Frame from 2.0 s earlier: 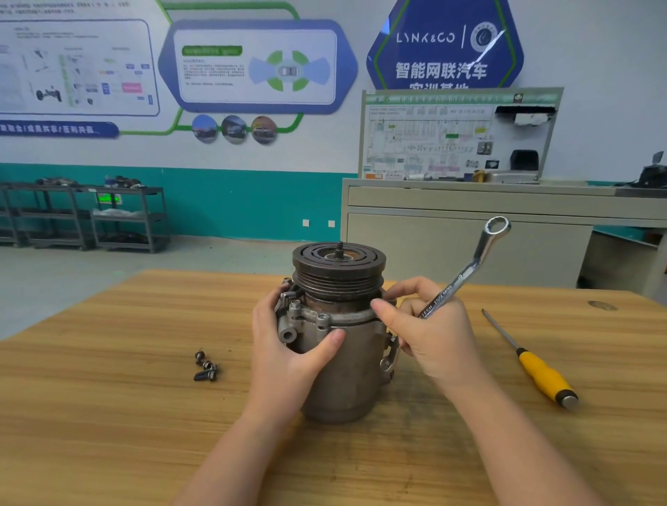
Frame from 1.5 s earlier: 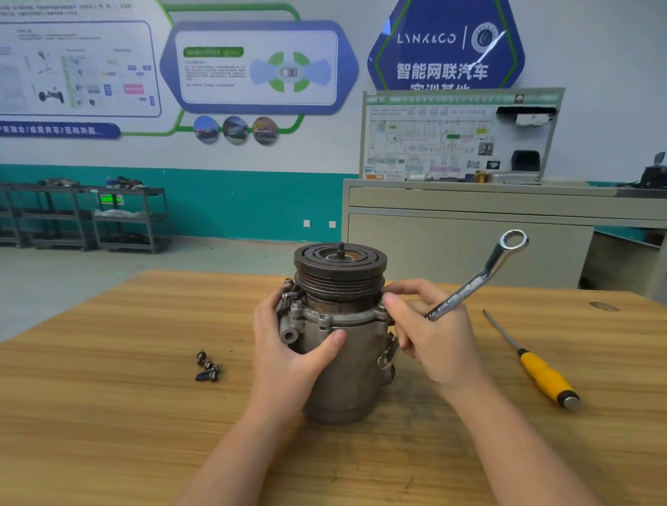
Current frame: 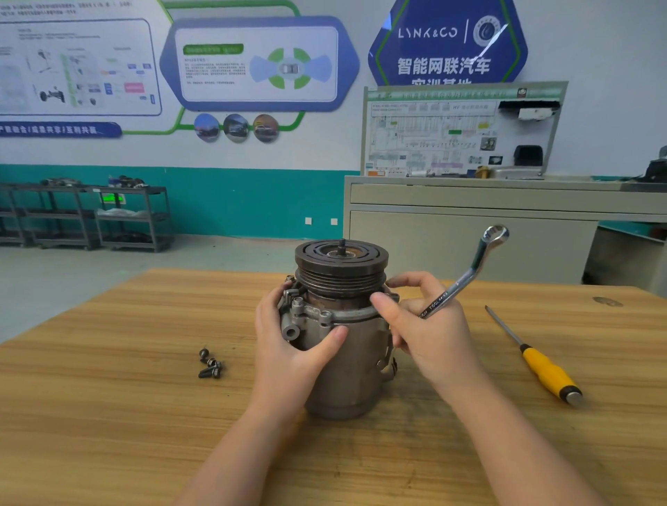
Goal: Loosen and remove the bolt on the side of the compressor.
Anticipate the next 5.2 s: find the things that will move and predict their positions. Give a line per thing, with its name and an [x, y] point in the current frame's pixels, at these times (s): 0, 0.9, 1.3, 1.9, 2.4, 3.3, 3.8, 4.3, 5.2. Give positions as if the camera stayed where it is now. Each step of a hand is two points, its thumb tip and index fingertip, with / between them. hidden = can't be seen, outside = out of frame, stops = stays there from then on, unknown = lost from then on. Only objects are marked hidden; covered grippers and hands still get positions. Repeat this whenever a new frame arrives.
silver offset ring wrench: [446, 297] [446, 298] [448, 301] [439, 293] [437, 296] [424, 303] [428, 310] [433, 304] [498, 288]
dark hex bolt: [387, 295] [385, 297] [385, 298] [386, 296] [383, 297] [359, 308] [270, 292] [239, 326] [194, 376]
left hand: [347, 333]/[293, 282] [346, 332]/[293, 282] [345, 332]/[292, 281] [342, 322]/[334, 296] [355, 323]/[361, 305] [346, 318]/[361, 306] [268, 297]/[274, 302] [202, 351]/[180, 372] [360, 320]/[311, 305]
right hand: [374, 295]/[381, 294] [383, 294]/[382, 297] [386, 290]/[381, 290] [369, 298]/[387, 300] [375, 297]/[378, 300] [348, 316]/[350, 303] [372, 287]/[365, 276] [421, 275]/[410, 265] [519, 267]/[485, 279]

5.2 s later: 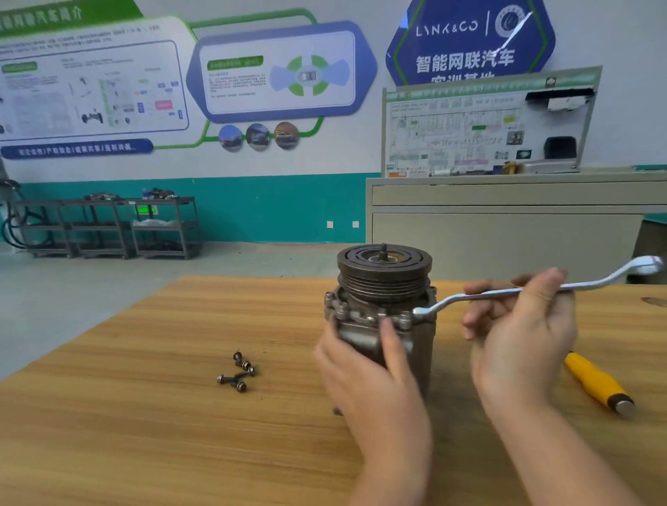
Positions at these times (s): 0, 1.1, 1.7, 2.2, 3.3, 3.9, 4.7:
silver offset ring wrench: [537, 291] [507, 335] [525, 267] [527, 278] [560, 263] [448, 340] [569, 259]
left hand: [391, 325]/[341, 310] [385, 321]/[349, 288] [387, 326]/[344, 290] [385, 328]/[342, 283] [356, 322]/[332, 285] [387, 325]/[334, 284] [352, 319]/[336, 286]
right hand: [559, 268]/[521, 282] [480, 303]/[449, 308] [531, 258]/[522, 258] [497, 273]/[484, 274] [548, 245]/[529, 255] [430, 309]/[426, 307] [528, 248]/[526, 255]

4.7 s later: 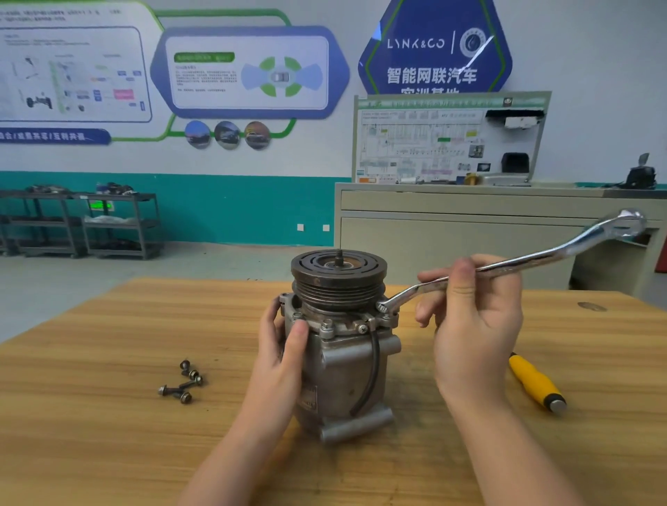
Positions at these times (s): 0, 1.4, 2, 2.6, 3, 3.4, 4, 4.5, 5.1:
silver offset ring wrench: [500, 268] [499, 269] [505, 308] [499, 267] [424, 348] [435, 281] [397, 337] [453, 280] [396, 348]
left hand: [300, 326]/[288, 291] [300, 325]/[287, 287] [303, 325]/[288, 290] [302, 325]/[289, 292] [304, 326]/[293, 294] [303, 327]/[299, 301] [303, 326]/[299, 299] [301, 325]/[300, 298] [310, 325]/[305, 306]
right hand: [466, 257]/[463, 263] [465, 257]/[453, 264] [481, 275]/[434, 291] [455, 259]/[451, 266] [393, 307]/[381, 308] [438, 265]/[421, 264] [374, 308]/[374, 310] [454, 265]/[440, 267] [373, 311]/[376, 313]

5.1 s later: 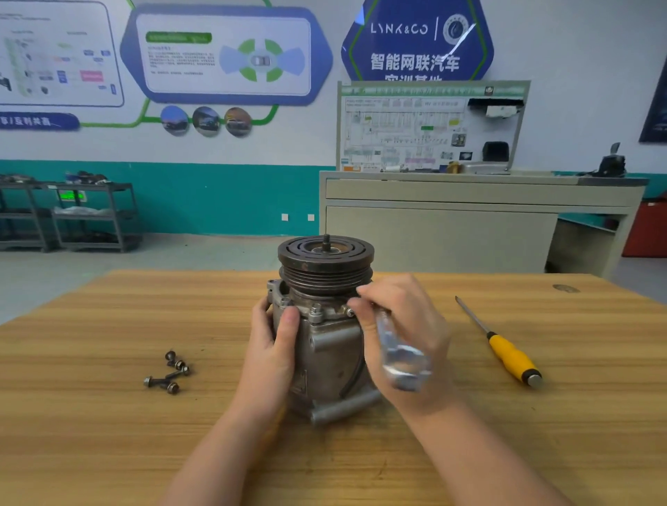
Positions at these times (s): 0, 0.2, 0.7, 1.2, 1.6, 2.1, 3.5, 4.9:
silver offset ring wrench: [386, 329] [474, 281] [479, 253] [379, 313] [457, 265] [448, 248] [417, 263] [475, 321]
left hand: [299, 310]/[294, 292] [292, 311]/[294, 290] [292, 310]/[297, 294] [324, 327]/[268, 264] [327, 323]/[267, 264] [314, 305]/[267, 266] [298, 318]/[271, 278] [303, 319]/[274, 277]
right hand: [363, 293]/[366, 296] [455, 259]/[439, 257] [458, 239]/[446, 250] [349, 291]/[361, 288] [433, 254]/[429, 254] [421, 244]/[424, 245] [384, 255]/[365, 247] [425, 277]/[391, 283]

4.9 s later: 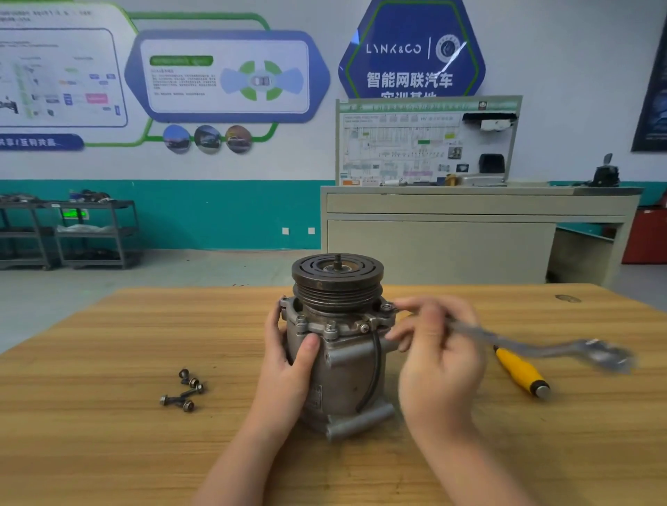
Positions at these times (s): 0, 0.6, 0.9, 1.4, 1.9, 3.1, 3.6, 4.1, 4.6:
silver offset ring wrench: [485, 336] [469, 250] [466, 261] [492, 322] [438, 266] [420, 269] [470, 275] [447, 351] [431, 254]
right hand: [436, 295]/[404, 301] [451, 242]/[439, 250] [416, 263]/[406, 274] [447, 294]/[427, 293] [432, 256]/[420, 262] [416, 257]/[411, 264] [416, 265]/[408, 275] [397, 305]/[389, 308] [424, 246]/[419, 248]

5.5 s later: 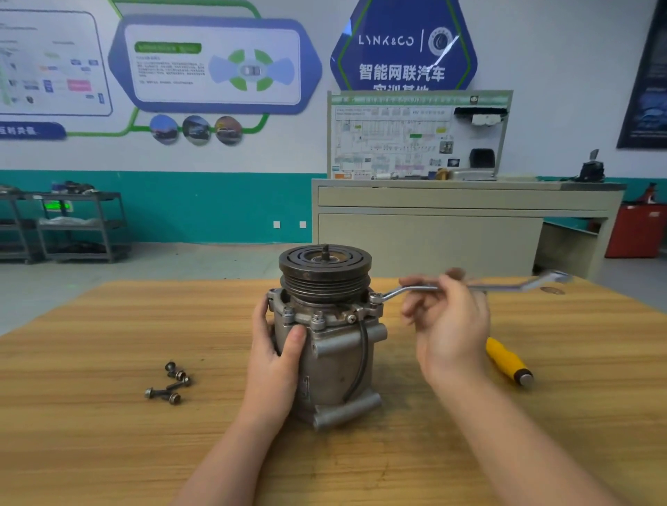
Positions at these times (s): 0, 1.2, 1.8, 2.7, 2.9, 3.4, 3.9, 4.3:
silver offset ring wrench: [469, 288] [481, 307] [455, 246] [419, 257] [460, 247] [436, 266] [433, 273] [471, 254]
right hand: [436, 278]/[439, 279] [439, 285]/[441, 279] [436, 236]/[432, 243] [408, 251]/[411, 253] [445, 236]/[439, 243] [389, 264]/[387, 272] [420, 267]/[418, 265] [447, 244]/[440, 250]

